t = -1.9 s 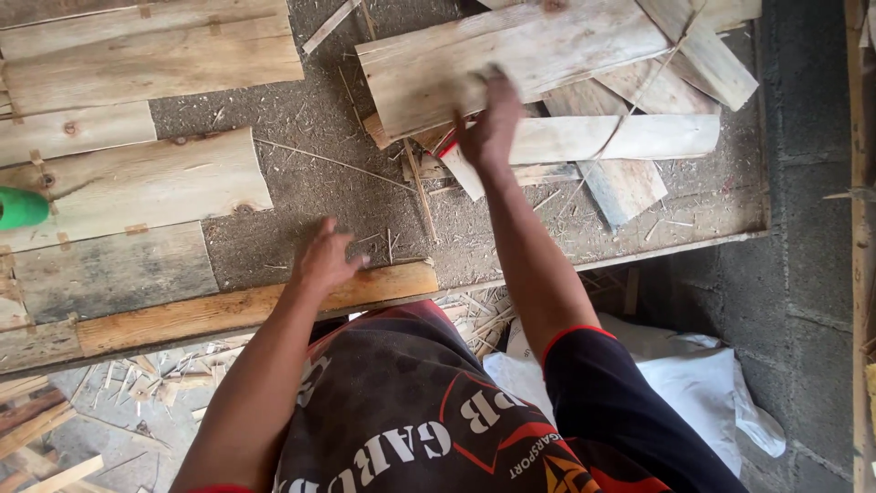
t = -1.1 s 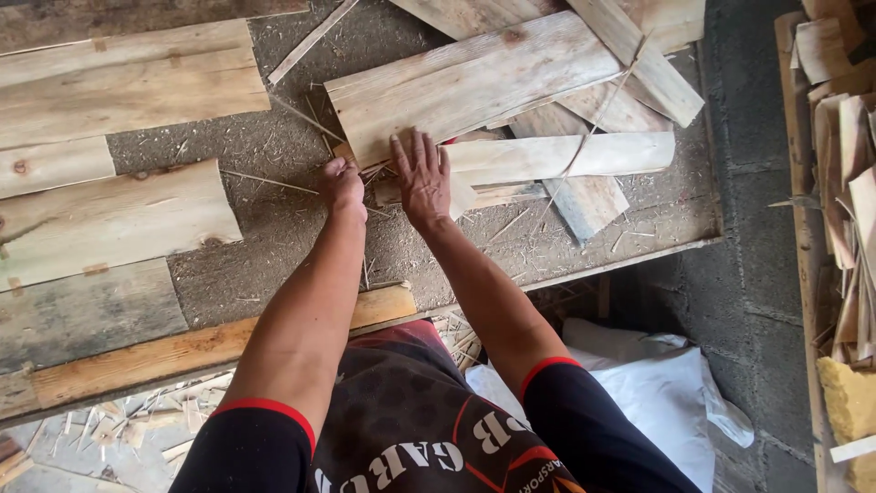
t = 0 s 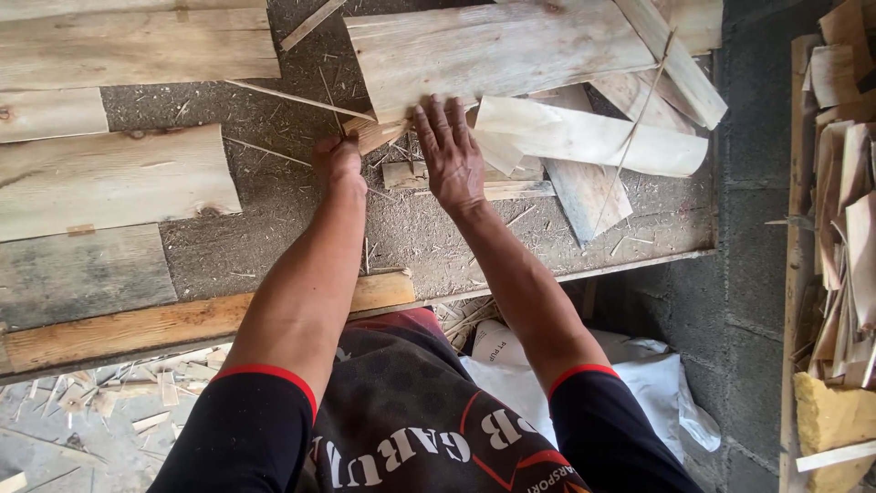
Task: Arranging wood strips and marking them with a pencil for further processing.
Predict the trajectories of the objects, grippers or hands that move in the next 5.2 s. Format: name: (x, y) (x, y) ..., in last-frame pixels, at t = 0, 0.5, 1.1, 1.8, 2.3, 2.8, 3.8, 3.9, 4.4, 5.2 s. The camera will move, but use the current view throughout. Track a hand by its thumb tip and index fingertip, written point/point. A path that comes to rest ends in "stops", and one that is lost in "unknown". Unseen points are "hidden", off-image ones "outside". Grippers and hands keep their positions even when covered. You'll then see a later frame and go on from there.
smooth orange wood strip: (375, 131) (321, 124) (200, 189) hidden hidden hidden (510, 165) (517, 167) (557, 132) (557, 132)
curled white veneer piece: (589, 137) (613, 149) stops
left hand: (352, 139)/(338, 137) (281, 130)/(279, 132) (37, 262)/(17, 261) unknown
right hand: (439, 140)/(419, 103) (453, 154)/(422, 116) (452, 162)/(423, 124) (417, 160)/(417, 125) (486, 170)/(538, 189) (522, 180)/(565, 179) (538, 226)/(573, 209) (513, 232)/(542, 206) (621, 221)/(659, 227) (452, 237)/(456, 210)

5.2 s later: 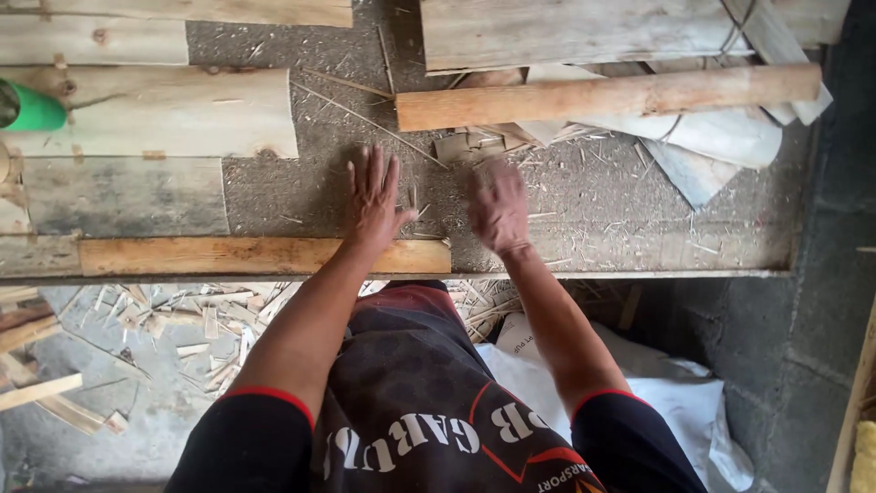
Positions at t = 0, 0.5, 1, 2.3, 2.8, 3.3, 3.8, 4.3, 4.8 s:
left hand: (415, 212)/(392, 152) (341, 213)/(337, 212) (273, 295)/(271, 293) (222, 323)/(237, 333) (56, 275)/(63, 279) outside outside outside outside
right hand: (468, 192)/(477, 161) (425, 210)/(416, 184) (422, 200)/(419, 177) (356, 173)/(370, 134) (306, 145)/(324, 146) (171, 137)/(183, 121) (161, 146)/(201, 105) (149, 150)/(192, 112) (147, 151)/(188, 113)

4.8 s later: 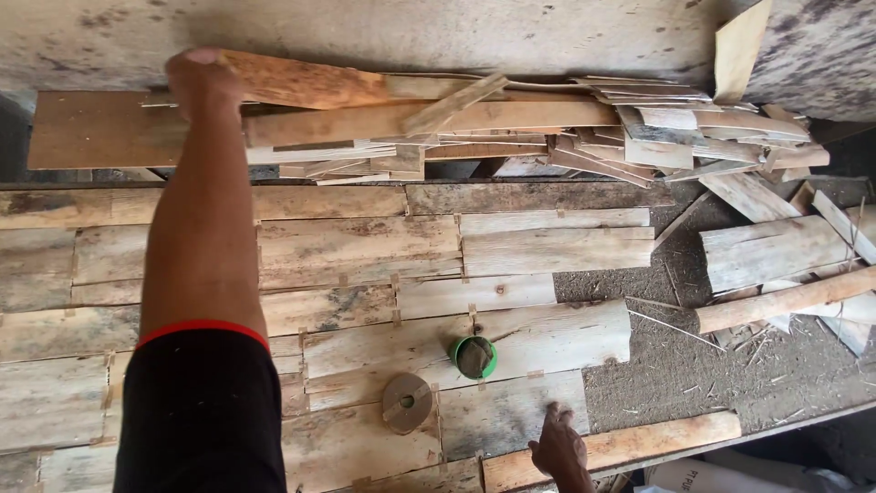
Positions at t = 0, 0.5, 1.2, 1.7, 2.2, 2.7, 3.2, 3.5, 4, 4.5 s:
mottled orange veneer strip: (342, 86) (284, 97) (284, 97) (284, 97) (284, 97) (284, 97) hidden hidden hidden hidden
long tan veneer strip: (438, 118) (438, 118) (434, 124) (424, 93) (422, 97) (435, 95) (435, 95) hidden hidden hidden
short grey-brown veneer scrap: (454, 104) (424, 107) (422, 105) (409, 77) (410, 81) (406, 76) hidden hidden hidden hidden
left hand: (246, 77)/(235, 67) (171, 88)/(162, 74) (371, 146)/(375, 106) (372, 113)/(359, 83) (375, 128)/(362, 89) (362, 245)/(352, 231) outside outside outside outside
right hand: (531, 444)/(560, 401) (533, 446)/(565, 403) (532, 445)/(564, 402) (531, 441)/(565, 399) (529, 438)/(564, 397) (528, 431)/(563, 391) (541, 402)/(570, 361) (533, 406)/(555, 364) outside/(475, 452) outside

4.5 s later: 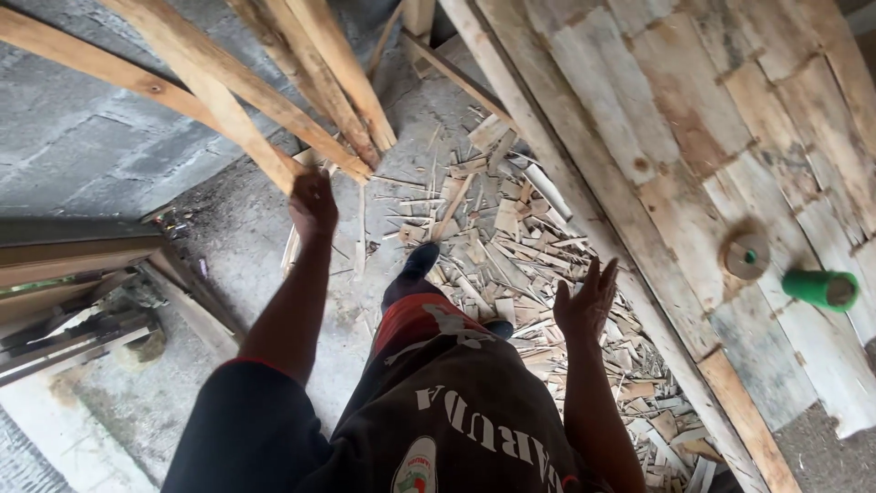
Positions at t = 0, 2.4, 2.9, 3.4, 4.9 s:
long brown grained wood strip: hidden (304, 50) (375, 64) (453, 79) outside
left hand: (325, 175)/(320, 180) outside unknown
right hand: (560, 282)/(598, 257) (521, 246)/(543, 223) (525, 241)/(548, 217) (505, 225)/(514, 194) outside

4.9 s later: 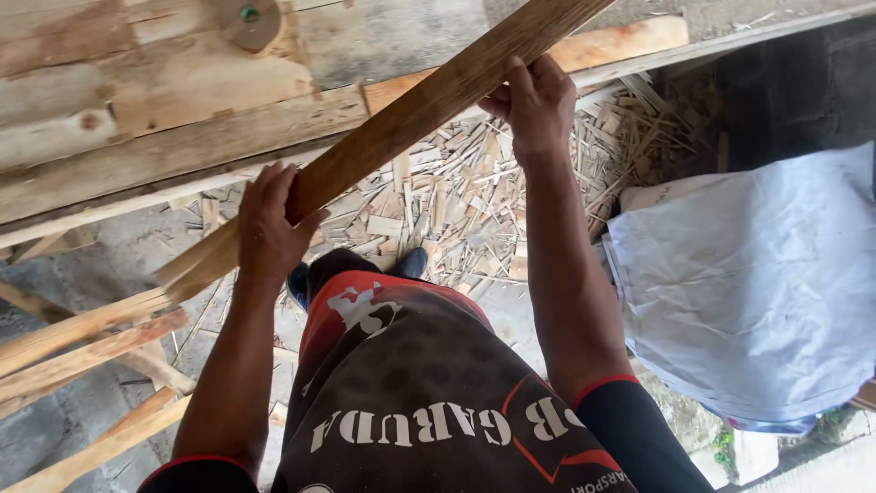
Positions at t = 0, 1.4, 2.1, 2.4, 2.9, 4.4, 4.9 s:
long brown grained wood strip: (424, 110) outside outside outside outside outside outside
left hand: (327, 210)/(291, 165) (453, 56)/(426, 22) (465, 29)/outside (448, 52)/outside (413, 59)/outside (540, 49)/(527, 11) (544, 102)/(534, 79)
right hand: (513, 55)/(498, 51) outside outside outside outside outside outside

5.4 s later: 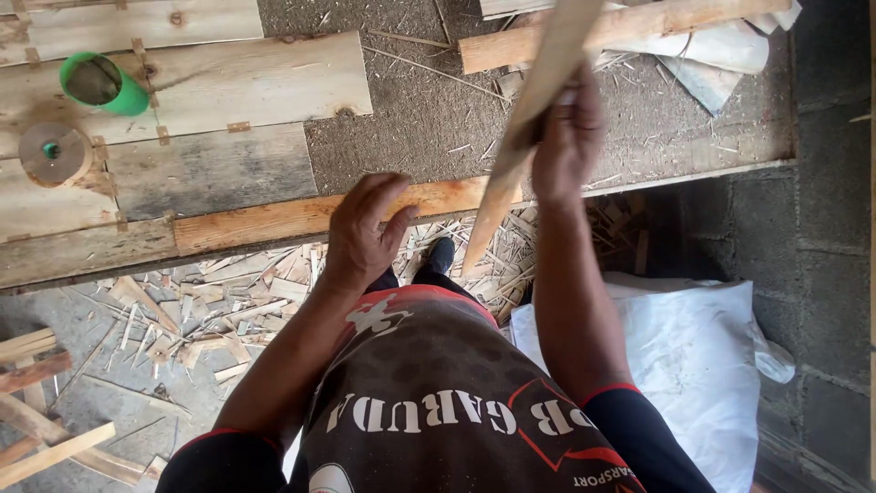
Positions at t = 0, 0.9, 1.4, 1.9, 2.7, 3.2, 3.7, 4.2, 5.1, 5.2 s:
long brown grained wood strip: (554, 68) (253, 221) (262, 220) (263, 208) (253, 201) (257, 197) (280, 195) (311, 189) (362, 178) (367, 175)
left hand: (416, 209)/(404, 179) (238, 249)/(241, 196) (192, 255)/(170, 217) (186, 237)/(183, 214) (203, 218)/(211, 188) (300, 214)/(277, 173) (306, 221)/(282, 175) (381, 210)/(368, 175) (465, 157)/(479, 132) (464, 160)/(480, 134)
right hand: (566, 92)/(569, 58) (379, 248)/(372, 175) (441, 206)/(423, 157) (431, 187)/(414, 149) (454, 179)/(435, 144) (493, 175)/(490, 136) (502, 175)/(498, 142) (566, 129)/(555, 109) (612, 181)/(611, 179) (611, 182)/(612, 178)

